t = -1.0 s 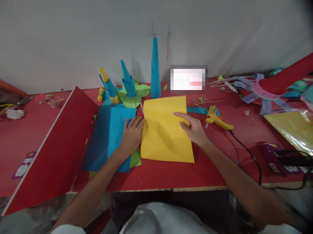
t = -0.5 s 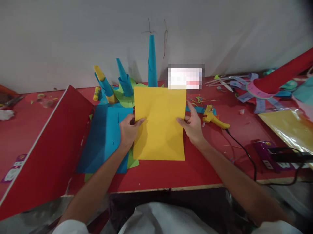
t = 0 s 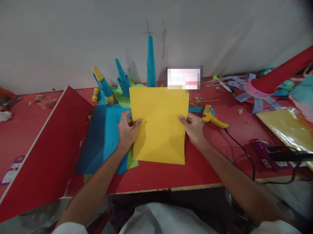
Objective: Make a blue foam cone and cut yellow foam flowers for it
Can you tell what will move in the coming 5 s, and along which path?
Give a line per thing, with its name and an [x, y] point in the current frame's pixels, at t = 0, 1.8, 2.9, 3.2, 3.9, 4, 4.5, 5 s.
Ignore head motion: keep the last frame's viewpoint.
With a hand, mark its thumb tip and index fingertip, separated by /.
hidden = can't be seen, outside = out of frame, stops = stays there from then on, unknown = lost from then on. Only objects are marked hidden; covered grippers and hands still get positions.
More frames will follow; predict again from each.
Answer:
yellow foam sheet: [160, 125] [170, 122] [165, 127] [166, 127] [150, 119] [147, 116] [141, 113] [136, 112]
yellow foam sheet: [156, 125] hidden [113, 139] [107, 141] stops
right hand: [179, 116]/[178, 119] [186, 112]/[184, 112] [181, 114]/[180, 114] [182, 114]/[180, 114] unknown

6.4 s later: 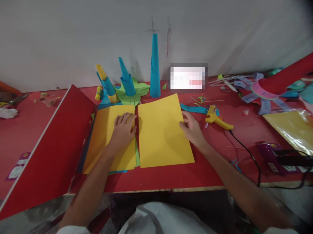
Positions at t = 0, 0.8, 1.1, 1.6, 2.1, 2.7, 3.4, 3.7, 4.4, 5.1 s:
yellow foam sheet: [164, 133] [163, 134] [163, 134] [162, 132] [156, 135] [162, 139] [169, 131] [163, 163] [164, 163] [170, 131]
scissors with yellow and red handles: hidden hidden hidden hidden hidden hidden hidden [159, 114] [114, 132] [117, 131]
left hand: [134, 126]/[138, 117] [134, 125]/[138, 118] [134, 125]/[138, 118] [134, 120]/[140, 117] [134, 119]/[135, 120] [139, 123]/[144, 117] [149, 132]/[152, 126] [142, 140]/[147, 144] [105, 135]/[106, 133] [148, 113]/[142, 99]
right hand: [179, 123]/[177, 113] [178, 124]/[174, 117] [176, 124]/[173, 120] [175, 122]/[174, 119] [174, 123]/[173, 122] [175, 120]/[177, 107] [185, 113]/[185, 109] [169, 127]/[168, 126] [167, 132]/[168, 134] [189, 112]/[189, 114]

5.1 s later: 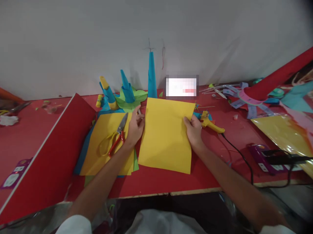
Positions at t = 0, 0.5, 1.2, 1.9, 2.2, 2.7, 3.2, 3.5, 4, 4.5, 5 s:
yellow foam sheet: [167, 135] [169, 133] [160, 119] [162, 130] [162, 132] stops
left hand: [146, 118]/[140, 105] [156, 140]/[156, 139] [148, 124]/[145, 119] unknown
right hand: [183, 117]/[184, 118] [184, 115]/[183, 113] [183, 116]/[180, 110] [176, 120]/[176, 117] [176, 121]/[174, 117] [176, 120]/[175, 118] [176, 121]/[175, 118] [176, 121]/[175, 118] stops

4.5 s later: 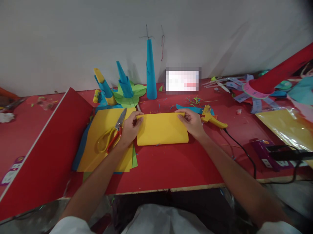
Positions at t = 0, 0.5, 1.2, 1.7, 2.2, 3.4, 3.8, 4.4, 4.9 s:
left hand: [142, 118]/[143, 116] [142, 118]/[143, 116] [141, 117]/[142, 115] [141, 117]/[141, 114] [142, 119]/[144, 118] [148, 117]/[150, 115] [152, 120]/[154, 120] [159, 132]/[161, 125] [160, 136]/[160, 126]
right hand: [177, 115]/[175, 114] [178, 114]/[175, 114] [177, 114]/[177, 115] [176, 117]/[174, 116] [175, 120]/[175, 122] [178, 114]/[177, 114] [176, 115]/[171, 117] [173, 131]/[165, 130] [166, 162]/[165, 136]

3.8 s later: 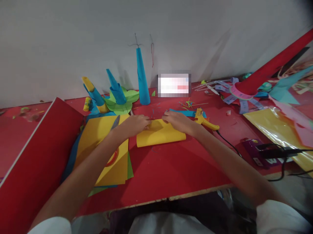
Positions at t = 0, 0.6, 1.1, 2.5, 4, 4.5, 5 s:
left hand: [147, 126]/[149, 126] [154, 138]/[156, 131] [156, 143]/[155, 132] [151, 169]/[153, 147] [157, 142]/[155, 128] [156, 142]/[154, 128] [152, 150]/[166, 148]
right hand: [170, 120]/[165, 123] [168, 137]/[160, 136] [163, 169]/[161, 143] [158, 133]/[152, 123] [173, 138]/[167, 125] [181, 160]/[173, 143] [185, 150]/[176, 144]

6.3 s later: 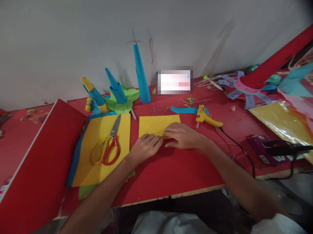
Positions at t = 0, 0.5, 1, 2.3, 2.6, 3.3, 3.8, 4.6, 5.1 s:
yellow foam sheet: [159, 127] [156, 125] [158, 121] [154, 124] [159, 132] [162, 122] [156, 122] [158, 127] [153, 126]
left hand: [159, 141]/[161, 140] [153, 136]/[156, 135] [136, 123]/[137, 126] [140, 122]/[134, 112] [144, 126]/[146, 120] [148, 129]/[148, 131] [145, 125]/[140, 129] [149, 128]/[147, 124] [142, 124]/[140, 125]
right hand: [164, 143]/[164, 138] [165, 135]/[161, 135] [172, 123]/[169, 125] [169, 120]/[169, 123] [168, 122]/[166, 123] [171, 119]/[169, 116] [173, 120]/[171, 105] [166, 123]/[169, 124] [173, 117]/[168, 124]

